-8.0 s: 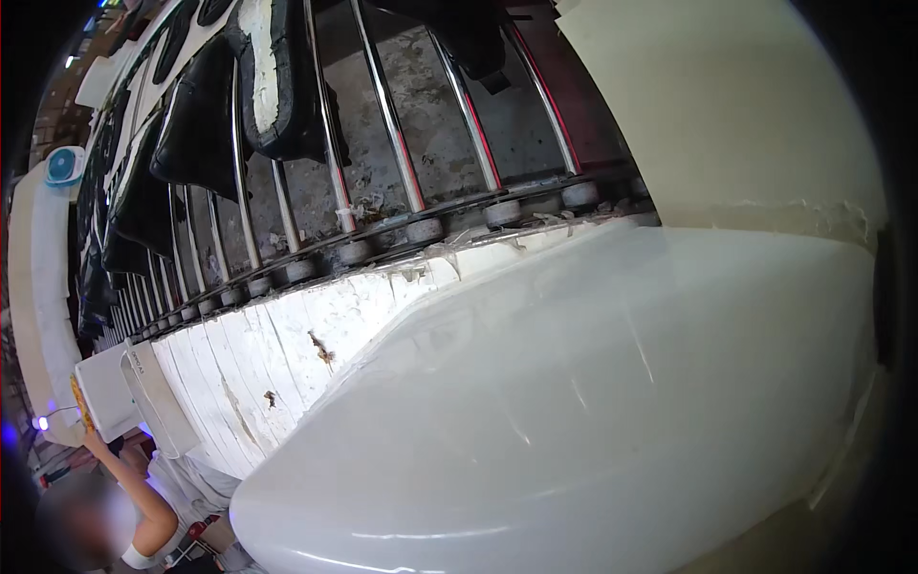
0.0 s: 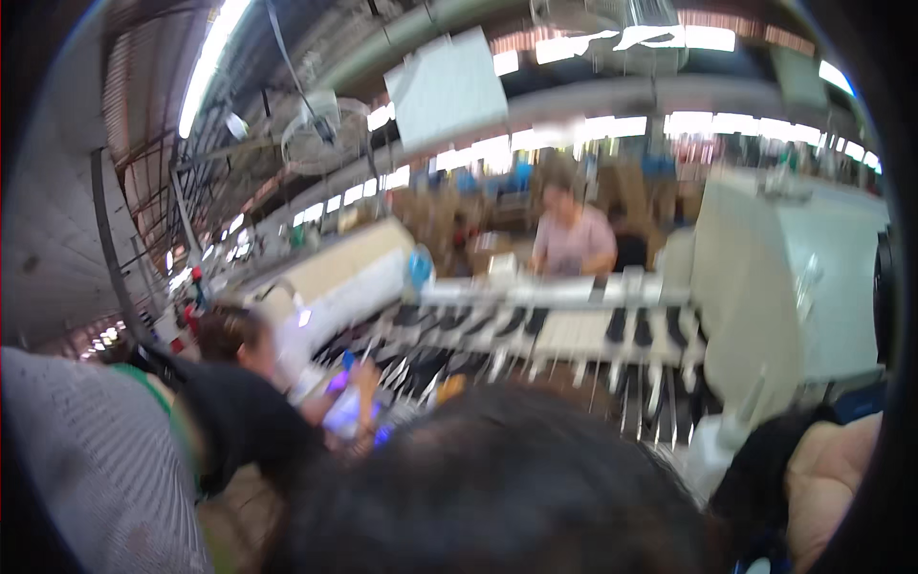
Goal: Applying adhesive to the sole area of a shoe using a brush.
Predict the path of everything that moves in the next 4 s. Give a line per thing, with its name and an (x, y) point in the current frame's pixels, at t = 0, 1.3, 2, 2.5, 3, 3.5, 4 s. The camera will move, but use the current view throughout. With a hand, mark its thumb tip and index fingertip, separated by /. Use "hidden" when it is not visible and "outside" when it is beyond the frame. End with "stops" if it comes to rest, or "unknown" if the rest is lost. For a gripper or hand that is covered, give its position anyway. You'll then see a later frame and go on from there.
black ankle boot with white underside: hidden (490, 361) (490, 361) (490, 361) (490, 361) (484, 373) (490, 334)

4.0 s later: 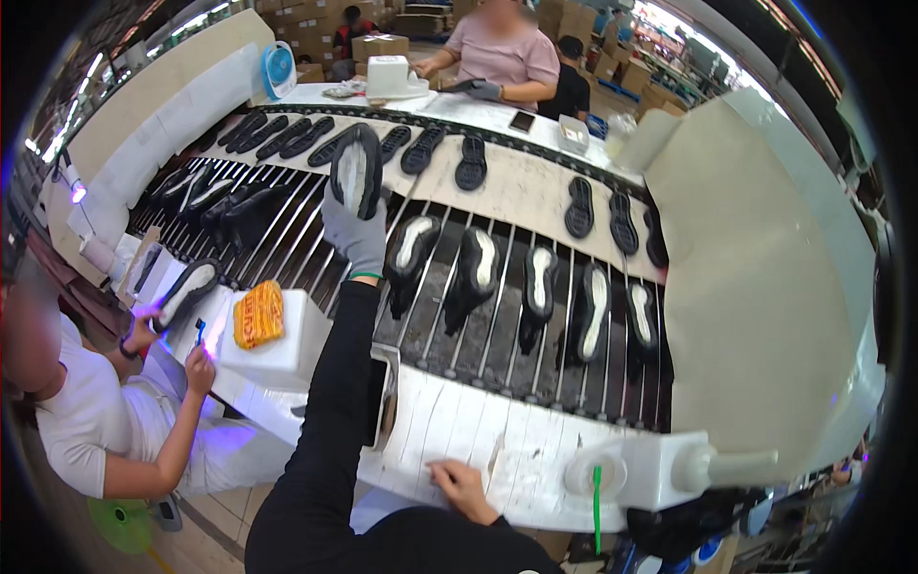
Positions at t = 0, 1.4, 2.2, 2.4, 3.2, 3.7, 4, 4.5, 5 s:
black ankle boot with white underside: (356, 172) (444, 492) (459, 499) (455, 489) (464, 503) (467, 506) (462, 505) stops
green toothbrush: (597, 508) (609, 494) (550, 477) (477, 517) (503, 508) (534, 458) (507, 494) (494, 520) (512, 498)
left hand: (378, 201)/(330, 182) (569, 530)/(554, 487) (458, 497)/(455, 461) (435, 472)/(454, 454) (477, 512)/(443, 487) (486, 514)/(452, 495) (485, 519)/(442, 494) (484, 517)/(451, 492) (483, 512)/(461, 481)
right hand: (435, 467)/(430, 464) (600, 515)/(611, 505) (547, 498)/(549, 488) (486, 522)/(491, 514) (503, 519)/(507, 512) (537, 472)/(541, 472) (516, 501)/(520, 502) (497, 528)/(500, 521) (512, 513)/(517, 508)

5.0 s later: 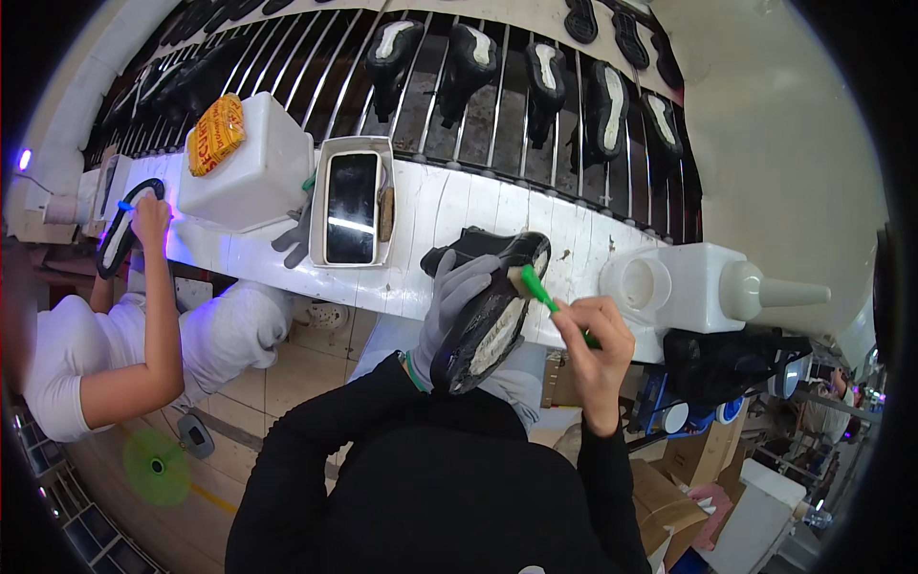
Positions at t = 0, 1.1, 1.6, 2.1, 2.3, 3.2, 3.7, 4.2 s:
black ankle boot with white underside: (488, 309) (508, 256) (465, 272) (521, 195) (514, 238) (552, 303) (552, 308) (538, 307)
green toothbrush: (549, 301) (550, 248) (649, 310) (638, 306) (636, 310) (612, 292) (640, 200) (615, 289)
left hand: (515, 326)/(484, 276) (473, 302)/(537, 242) (445, 309)/(472, 243) (515, 194)/(514, 175) (510, 185)/(535, 199) (537, 254)/(553, 246) (561, 315)/(544, 237) (541, 269)/(547, 241)
right hand: (553, 321)/(559, 313) (576, 274)/(588, 259) (650, 325)/(656, 324) (641, 317)/(636, 316) (644, 320)/(630, 314) (623, 309)/(629, 294) (651, 226)/(656, 220) (633, 302)/(642, 289)

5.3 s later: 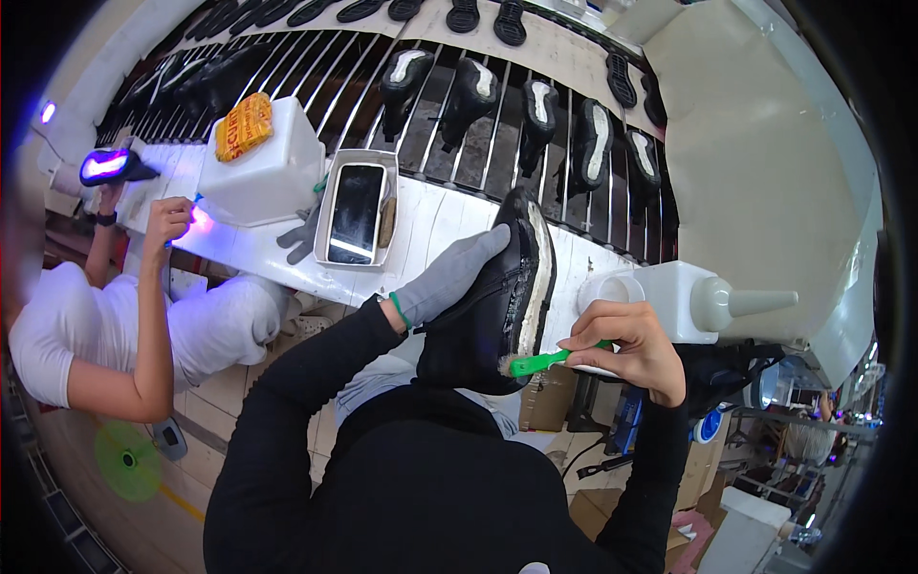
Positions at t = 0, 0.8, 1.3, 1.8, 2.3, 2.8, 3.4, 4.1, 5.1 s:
black ankle boot with white underside: (502, 298) (492, 374) (483, 359) (489, 336) (476, 250) (474, 244) (449, 177) (336, 70) (330, 62)
green toothbrush: (552, 359) (543, 333) (543, 336) (542, 333) (598, 317) (540, 311) (548, 318) (549, 327) (545, 314)
left hand: (503, 226)/(520, 253) (511, 389)/(532, 360) (527, 364)/(550, 333) (520, 279)/(540, 294) (483, 241)/(466, 216) (445, 313)/(448, 231) (431, 184)/(425, 182) (298, 99)/(271, 98) (469, 71)/(476, 82)
right hand: (570, 363)/(567, 348) (556, 341)/(554, 322) (558, 344)/(562, 332) (557, 338)/(561, 329) (591, 325)/(587, 330) (548, 310)/(528, 324) (552, 316)/(540, 319) (542, 316)/(531, 331) (550, 319)/(526, 323)

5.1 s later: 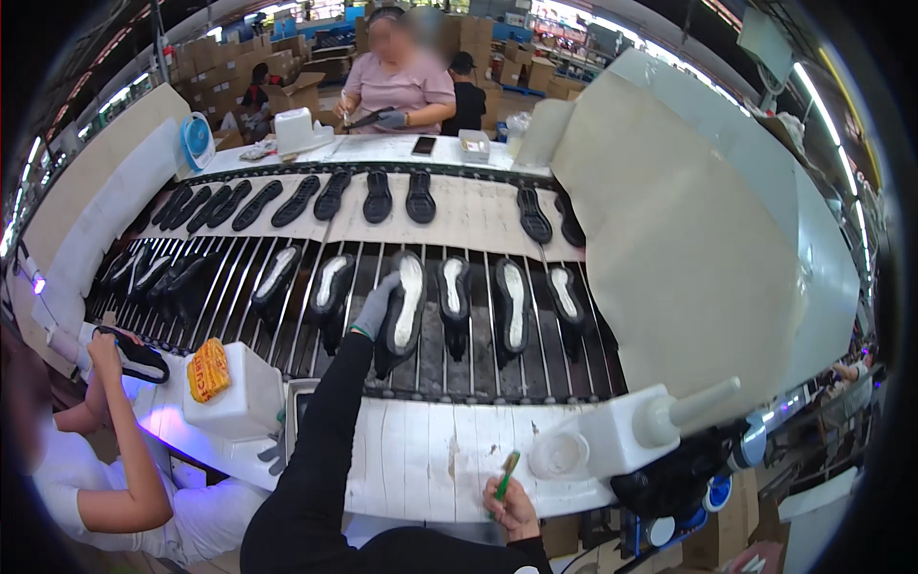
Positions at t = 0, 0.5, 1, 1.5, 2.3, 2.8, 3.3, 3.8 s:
black ankle boot with white underside: (403, 307) (359, 428) (391, 492) (412, 502) (444, 510) (448, 510) (447, 509) (441, 506)
green toothbrush: (505, 479) (582, 466) (571, 465) (570, 467) (477, 499) (488, 474) (484, 475) (449, 555)
left hand: (390, 273)/(401, 278) (394, 435)/(369, 409) (417, 502)/(379, 467) (430, 503)/(409, 467) (459, 507)/(426, 493) (460, 505)/(431, 494) (461, 505)/(425, 491) (459, 505)/(433, 483)
right hand: (509, 484)/(491, 490) (586, 481)/(591, 477) (578, 481)/(585, 478) (579, 475)/(567, 472) (487, 508)/(490, 504) (501, 486)/(503, 486) (496, 485)/(498, 489) (467, 555)/(467, 545)

